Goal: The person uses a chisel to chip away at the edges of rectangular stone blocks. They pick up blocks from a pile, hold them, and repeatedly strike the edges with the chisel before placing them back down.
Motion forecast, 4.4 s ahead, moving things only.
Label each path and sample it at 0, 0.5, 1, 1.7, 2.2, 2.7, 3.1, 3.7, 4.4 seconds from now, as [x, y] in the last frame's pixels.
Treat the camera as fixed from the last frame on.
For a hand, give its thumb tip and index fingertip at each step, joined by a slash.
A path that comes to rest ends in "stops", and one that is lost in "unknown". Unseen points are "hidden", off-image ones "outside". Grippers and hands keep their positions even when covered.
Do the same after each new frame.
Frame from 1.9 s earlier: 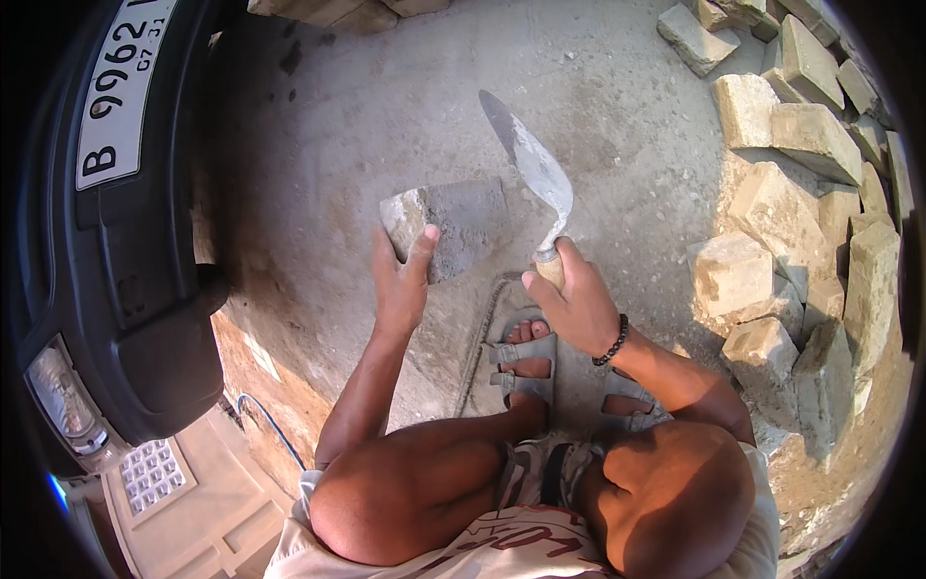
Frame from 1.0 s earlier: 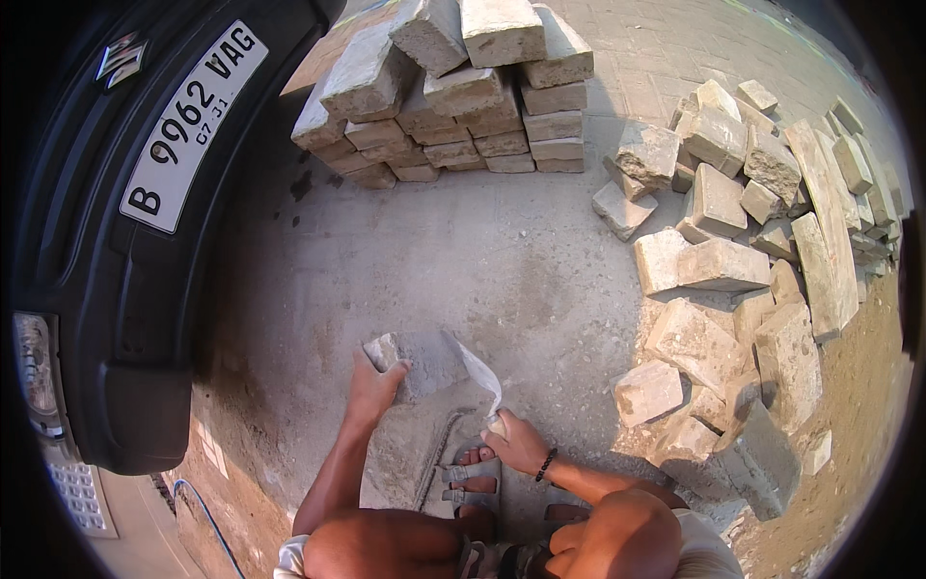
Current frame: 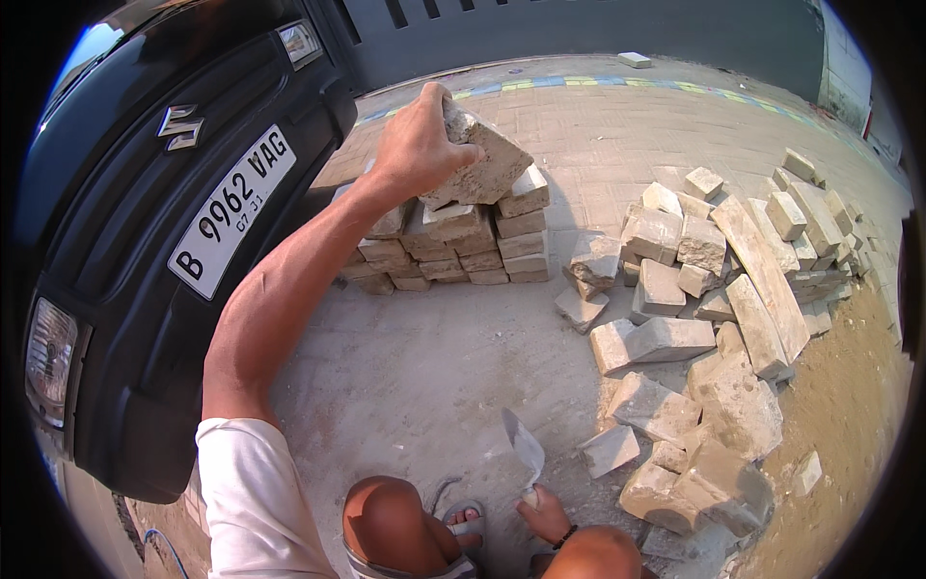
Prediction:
metal trowel with wooden handle: [528, 452] [545, 454] [564, 464] [558, 461] [526, 472] [553, 446] [500, 416] [452, 440] [491, 392]
gray stone block with rough end: [475, 159] [496, 138] [511, 136] [518, 152] [518, 152] hidden hidden hidden hidden
gray rectangular stone block: [670, 340] [670, 340] [670, 340] [678, 340] [609, 357] [489, 414] [469, 419] [457, 425] [461, 421]
left hand: [477, 160]/[449, 110] [488, 167]/[488, 131] [522, 178]/[532, 132] [650, 352]/[649, 311] [588, 353]/[596, 298] [472, 434]/[449, 388] [452, 443]/[418, 406] [445, 454]/[409, 424] [461, 444]/[425, 411]
right hand: [520, 502]/[528, 493] [527, 499]/[535, 486] [544, 512]/[550, 506] [533, 503]/[543, 491] [515, 523]/[528, 507] [536, 501]/[546, 488] [509, 471]/[518, 455] [491, 477]/[500, 460] [499, 450]/[507, 437]

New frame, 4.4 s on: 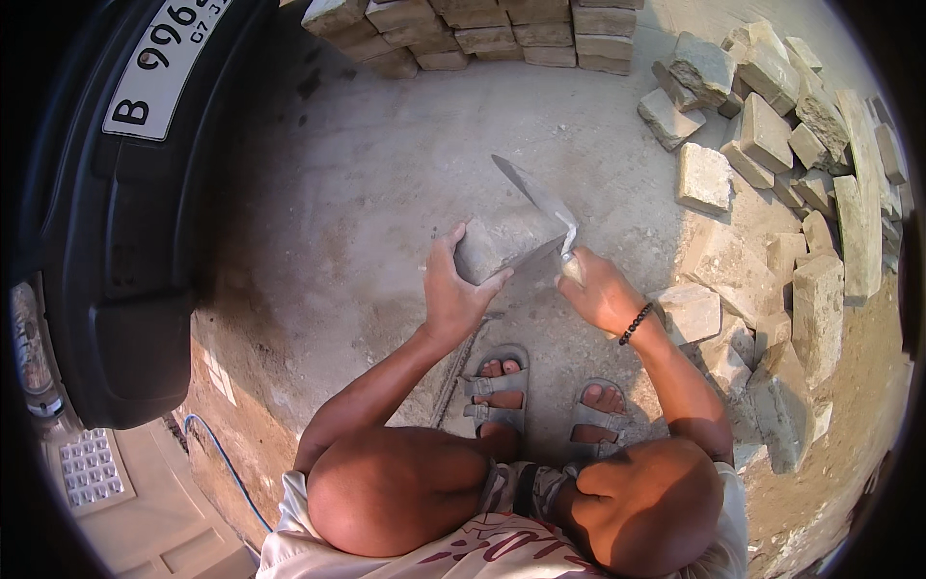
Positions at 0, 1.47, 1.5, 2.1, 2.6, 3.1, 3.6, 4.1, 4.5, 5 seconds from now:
metal trowel with wooden handle: [548, 204] [529, 256] [522, 271] [560, 259] [547, 268] [543, 255] [509, 288] [565, 254] [565, 252] [503, 284]
gray rectangular stone block: [506, 243] [492, 259] [491, 260] [455, 278] [475, 264] [471, 264] [468, 273] [465, 271] [443, 290] [426, 314]
left hand: [503, 274]/[455, 228] [469, 302]/[423, 264] [466, 302]/[421, 264] [425, 315]/[391, 280] [494, 289]/[480, 226] [453, 304]/[408, 251] [447, 317]/[404, 270] [443, 323]/[402, 276] [417, 338]/[387, 298] [416, 355]/[374, 326]
right hand: [556, 289]/[564, 270] [555, 331]/[567, 306] [564, 322]/[577, 300] [555, 319]/[561, 309] [543, 327]/[549, 318] [551, 336]/[562, 316] [535, 353]/[545, 332] [562, 317]/[574, 304] [569, 315]/[578, 304] [522, 351]/[528, 334]

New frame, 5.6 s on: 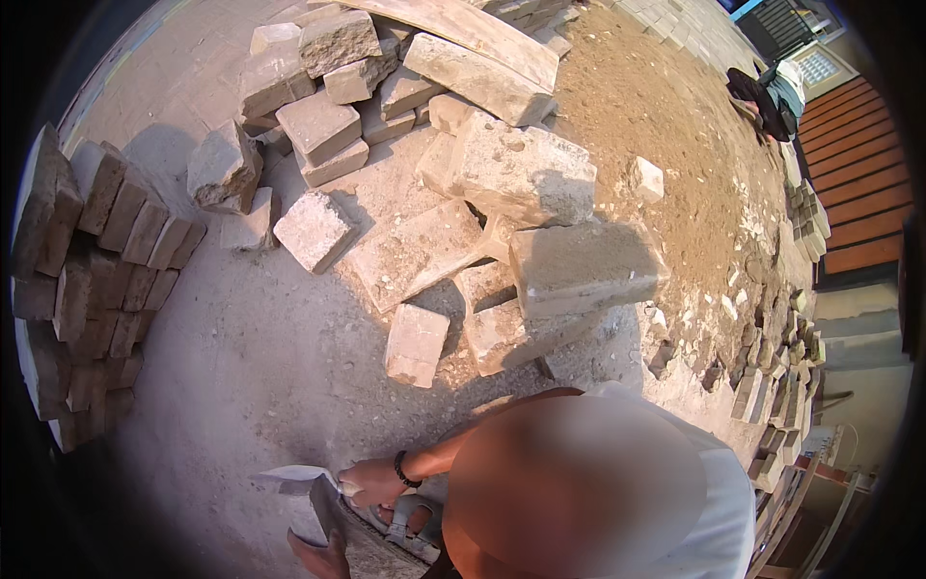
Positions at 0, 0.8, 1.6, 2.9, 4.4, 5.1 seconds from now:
metal trowel with wooden handle: [304, 475] [326, 435] [307, 503] [224, 472] [332, 416] [380, 416]
gray rectangular stone block: [313, 512] [293, 496] [292, 497] [256, 501] hidden hidden
left hand: [327, 528]/[288, 519] [294, 522]/[265, 513] [295, 512]/[313, 492] [286, 506]/[235, 500] unknown
right hand: [357, 494]/[354, 483] [368, 473]/[366, 458] [374, 500]/[358, 480] [289, 501]/[252, 473] [392, 460]/[377, 441] [426, 465]/[413, 442]

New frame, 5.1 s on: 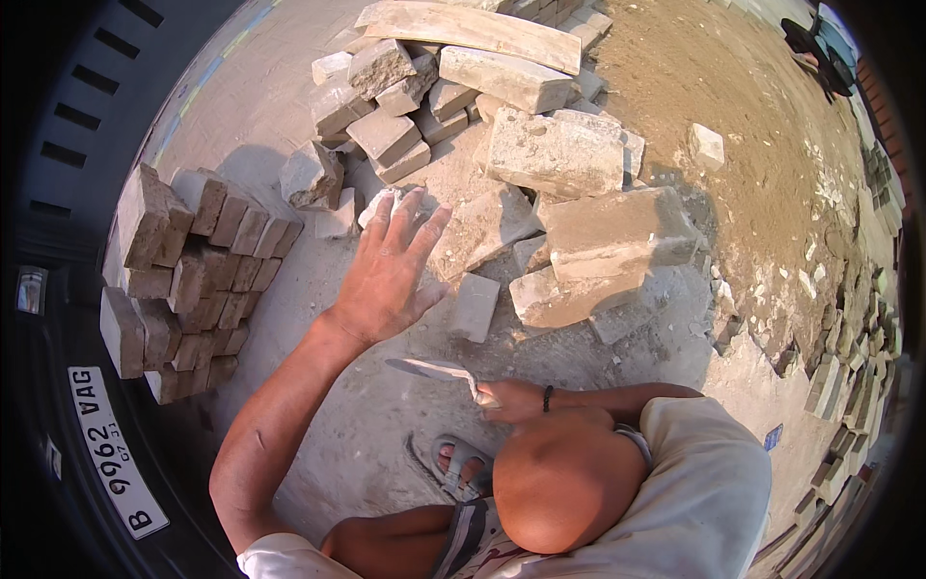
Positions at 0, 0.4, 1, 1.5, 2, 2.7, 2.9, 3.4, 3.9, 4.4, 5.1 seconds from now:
metal trowel with wooden handle: [446, 372] [475, 357] [435, 380] [438, 427] [415, 355] [345, 392] [362, 378] [371, 397] [369, 402] [351, 377] [360, 405]
brown sand-coated stone block: [619, 239] [619, 239] [585, 238] [327, 383] [332, 399] [323, 416] [327, 416] [329, 420] [329, 426] [332, 428] [336, 438]
left hand: [429, 288]/[436, 202] [564, 280]/[569, 191] [504, 302]/[505, 208] [306, 418]/[283, 364] [351, 431]/[305, 388] [351, 443]/[296, 420] [353, 446]/[297, 428] [354, 447]/[297, 434] [356, 452]/[301, 445] [361, 457]/[306, 453] [364, 464]/[315, 466]
right hand: [483, 417]/[475, 397] [500, 409]/[497, 393] [477, 421]/[465, 400] [477, 436]/[464, 415] [454, 403]/[449, 378] [396, 428]/[393, 407] [411, 424]/[408, 407] [418, 426]/[414, 409] [424, 433]/[420, 415] [391, 401]/[387, 385] [415, 432]/[407, 415]

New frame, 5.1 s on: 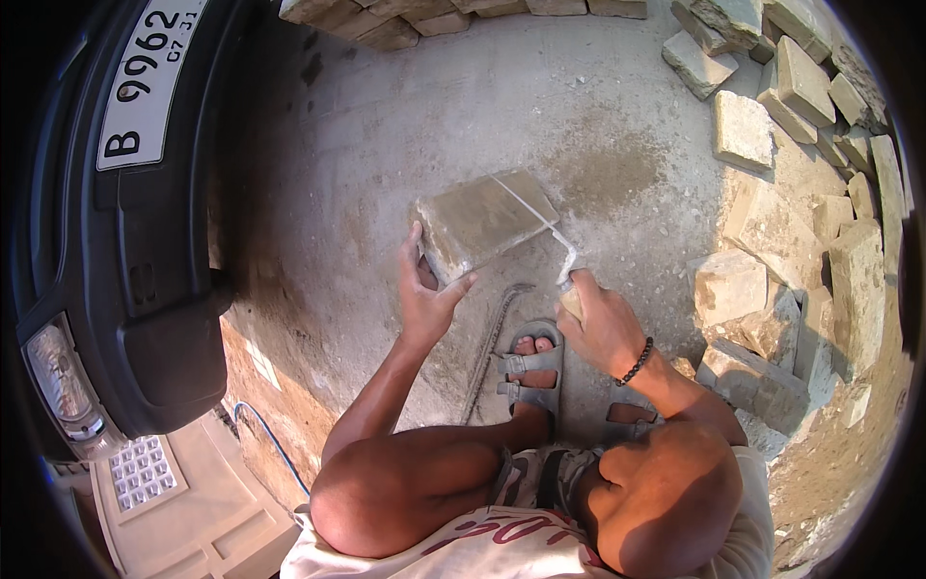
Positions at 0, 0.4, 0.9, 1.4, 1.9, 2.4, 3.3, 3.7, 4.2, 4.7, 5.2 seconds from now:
metal trowel with wooden handle: [544, 221] [496, 263] [597, 168] [540, 263] [585, 213] [571, 224] [584, 221] [592, 166] [586, 222] [578, 237] [606, 204]
brown sand-coated stone block: [483, 223] [485, 220] [494, 235] [512, 249] [508, 257] [514, 265] [517, 260] [508, 264] [512, 261] [517, 258] [515, 254]
left hand: [476, 276]/[418, 221] [447, 274]/[407, 228] [488, 272]/[434, 231] [504, 300]/[452, 247] [498, 317]/[453, 263] [494, 312]/[457, 257] [497, 311]/[460, 255] [491, 316]/[454, 258] [491, 317]/[455, 259] [498, 309]/[464, 246] [507, 303]/[467, 243]
right hand: [564, 310]/[575, 286] [551, 322]/[561, 296] [594, 291]/[608, 257] [587, 329]/[596, 300] [612, 298]/[623, 277] [584, 298]/[594, 272] [593, 285]/[607, 269] [591, 271]/[604, 255] [590, 285]/[604, 268] [590, 299]/[602, 277] [609, 308]/[621, 282]

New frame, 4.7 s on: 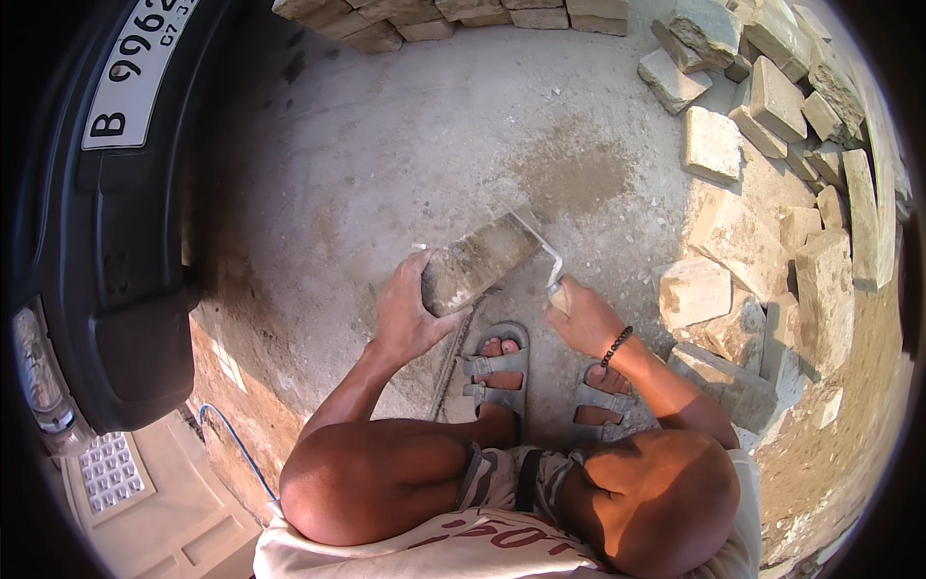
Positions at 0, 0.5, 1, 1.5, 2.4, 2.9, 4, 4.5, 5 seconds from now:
metal trowel with wooden handle: [541, 243] [569, 211] [558, 247] [599, 222] [569, 243] [549, 220] [526, 255] [597, 226] [580, 199]
brown sand-coated stone block: [480, 262] [479, 258] [489, 256] [507, 249] [500, 242] [479, 264] [501, 237] [513, 230] [502, 234]
left hand: [461, 312]/[430, 249] [471, 306]/[432, 247] [480, 299]/[444, 233] [513, 282]/[466, 226] [502, 272]/[479, 230] [477, 300]/[450, 237] [497, 280]/[438, 233] [506, 275]/[456, 215] [495, 273]/[443, 221]
right hand: [552, 303]/[564, 282] [571, 311]/[583, 287] [567, 322]/[577, 303] [599, 304]/[611, 283] [575, 301]/[587, 282] [557, 306]/[566, 290] [571, 326]/[579, 296] [601, 293]/[611, 280] [592, 295]/[605, 274]

